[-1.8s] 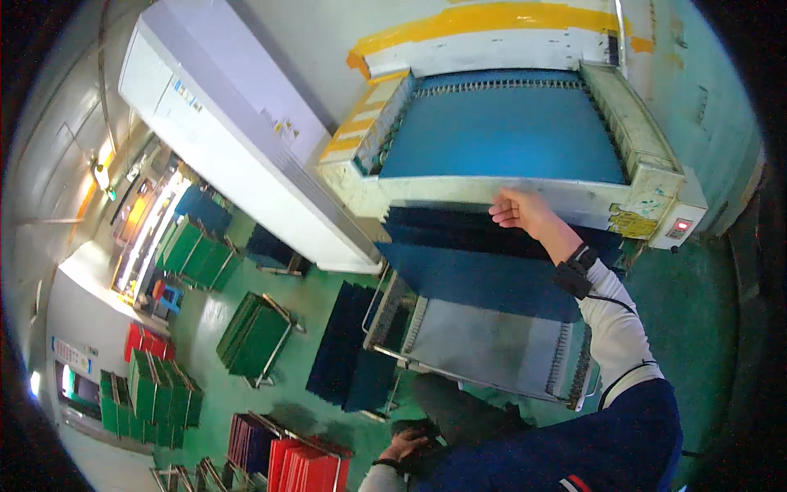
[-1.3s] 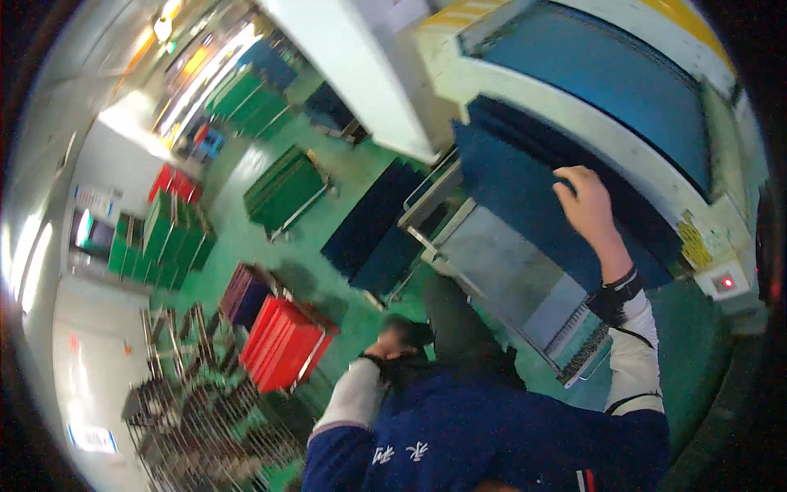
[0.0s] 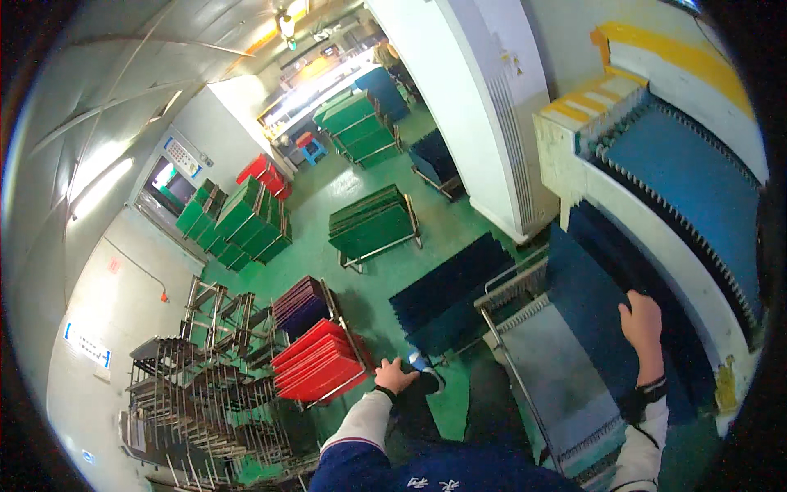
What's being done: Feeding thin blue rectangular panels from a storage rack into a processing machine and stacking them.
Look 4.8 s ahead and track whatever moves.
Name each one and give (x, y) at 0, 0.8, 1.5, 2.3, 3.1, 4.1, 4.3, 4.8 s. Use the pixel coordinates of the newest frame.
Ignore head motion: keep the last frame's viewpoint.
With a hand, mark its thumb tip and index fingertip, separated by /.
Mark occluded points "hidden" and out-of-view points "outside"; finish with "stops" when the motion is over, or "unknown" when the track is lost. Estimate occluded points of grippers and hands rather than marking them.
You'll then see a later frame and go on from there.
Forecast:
left hand: (418, 375)/(398, 358) (416, 358)/(407, 357) stops
right hand: (624, 308)/(631, 297) (635, 306)/(647, 289) (630, 307)/(646, 291) (623, 312)/(637, 304) (623, 310)/(636, 302) stops

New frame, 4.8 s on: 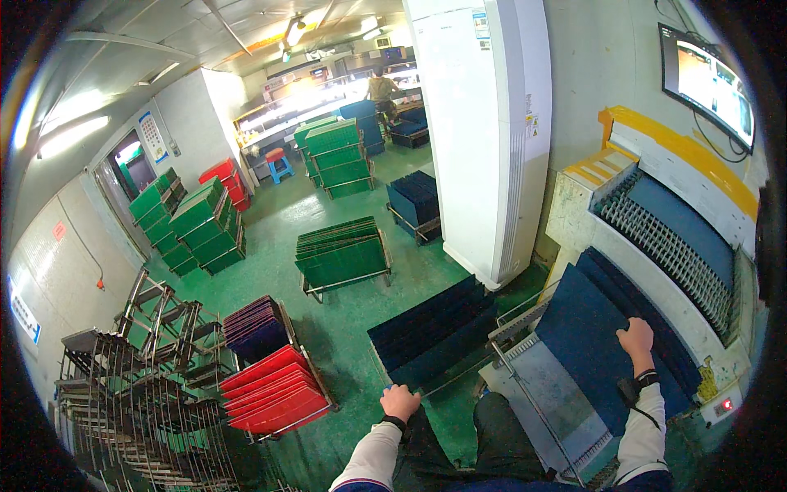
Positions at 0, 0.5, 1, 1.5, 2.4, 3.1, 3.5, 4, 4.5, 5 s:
thin blue rectangular panel: (590, 344) (590, 344) (590, 344) (618, 335) (679, 242) (675, 263) (679, 257) (683, 254) (687, 252) (694, 246)
right hand: (620, 334)/(631, 324) (621, 332)/(631, 327) (620, 334)/(632, 321) (638, 318)/(650, 311) (703, 297)/(700, 295) (670, 305)/(664, 309) (672, 297)/(667, 301) (676, 295)/(671, 298) (677, 292)/(672, 296) (664, 298)/(655, 311)

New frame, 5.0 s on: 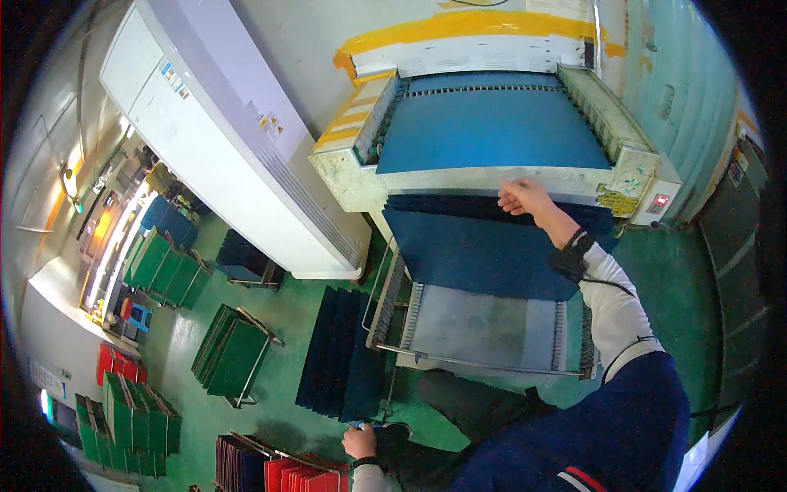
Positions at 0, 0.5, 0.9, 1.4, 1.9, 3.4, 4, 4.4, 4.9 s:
right hand: (501, 181)/(503, 196) (505, 238)/(511, 230) (505, 235)/(511, 224) (504, 236)/(508, 224) (505, 245)/(496, 219) (495, 242)/(497, 226) stops

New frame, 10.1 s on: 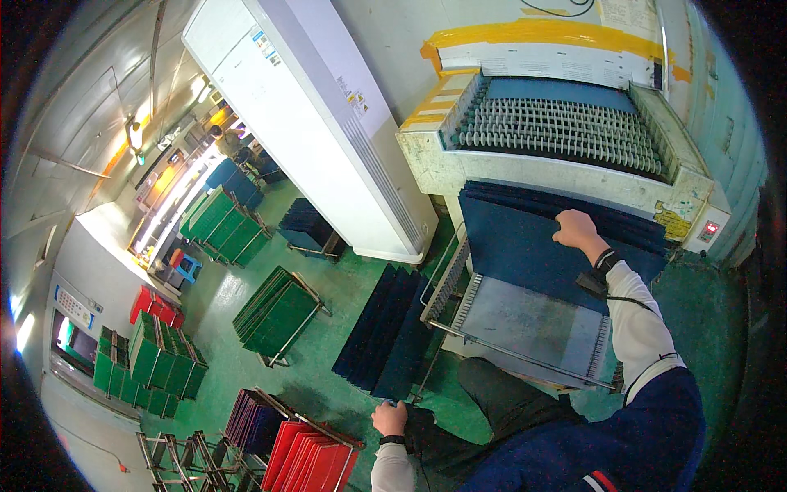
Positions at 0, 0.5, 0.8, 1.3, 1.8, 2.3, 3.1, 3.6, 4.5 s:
thin blue rectangular panel: (542, 251) (542, 251) (549, 244) (554, 151) (568, 121) (563, 129) (558, 106) stops
right hand: (556, 238)/(562, 227) (557, 239)/(562, 227) (561, 227)/(565, 211) (629, 117)/(624, 115) (614, 145)/(615, 148) (588, 159)/(583, 165) (571, 163)/(563, 172) (558, 165)/(560, 147) (559, 162)/(563, 145)

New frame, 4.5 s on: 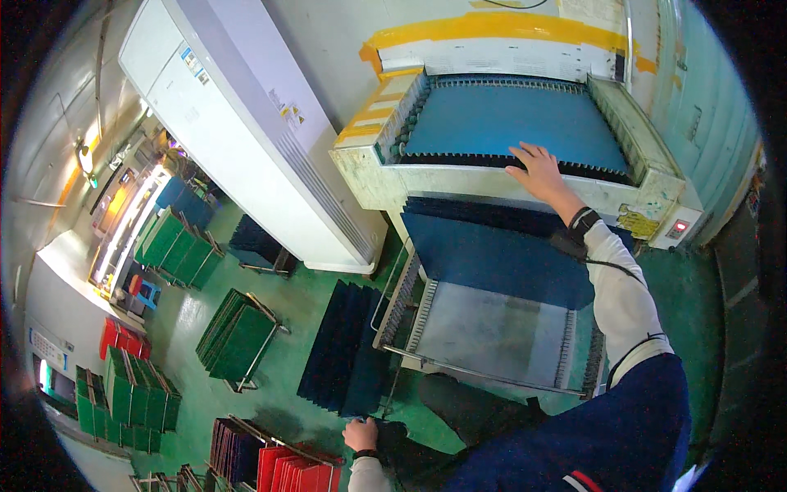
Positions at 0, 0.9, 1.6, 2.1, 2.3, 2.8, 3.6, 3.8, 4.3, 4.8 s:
right hand: (511, 170)/(515, 150) (521, 247)/(526, 238) (522, 249)/(527, 236) (515, 245)/(524, 231) stops

